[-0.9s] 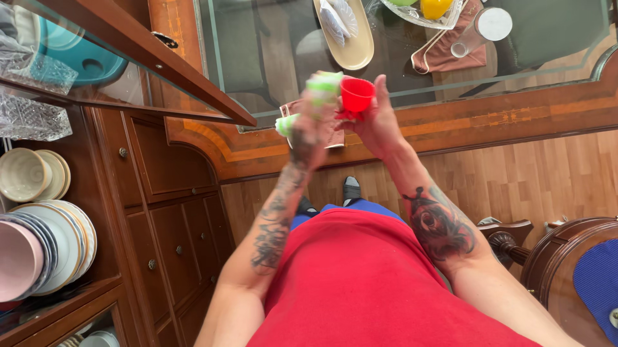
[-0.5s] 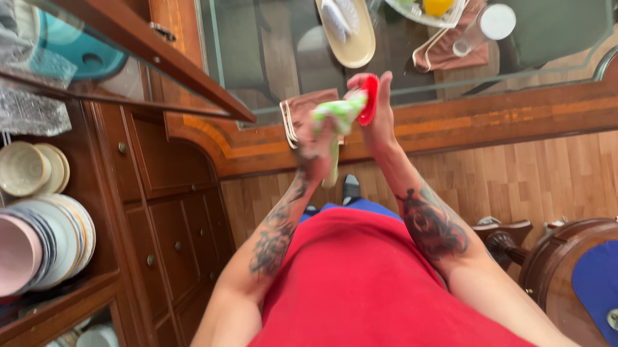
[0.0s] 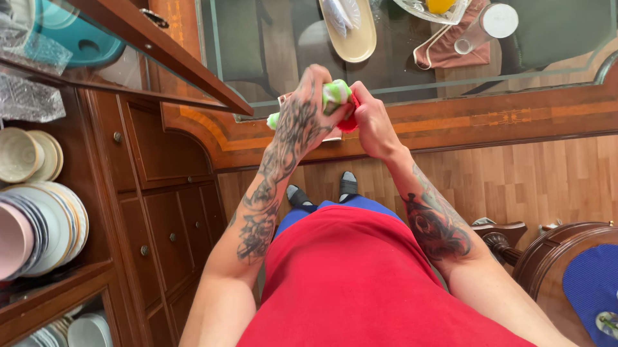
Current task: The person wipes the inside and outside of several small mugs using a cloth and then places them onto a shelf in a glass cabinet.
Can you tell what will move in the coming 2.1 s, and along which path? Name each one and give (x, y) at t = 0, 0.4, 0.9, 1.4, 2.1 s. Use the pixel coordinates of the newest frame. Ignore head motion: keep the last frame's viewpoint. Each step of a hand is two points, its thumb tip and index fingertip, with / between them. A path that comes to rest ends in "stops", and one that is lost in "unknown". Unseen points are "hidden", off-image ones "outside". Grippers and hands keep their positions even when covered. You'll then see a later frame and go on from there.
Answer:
small red mug: (349, 114) (366, 115) (356, 118) (294, 144) (108, 169)
green and white striped cloth: (328, 98) (312, 108) (340, 102) (242, 175) (106, 256)
left hand: (352, 105)/(334, 84) (318, 79)/(319, 73) (354, 101)/(342, 95) (232, 161)/(236, 150) (75, 234)/(91, 232)
right hand: (362, 102)/(344, 102) (368, 106)/(364, 106) (359, 105)/(356, 101) (296, 124)/(287, 135) (114, 180)/(101, 161)

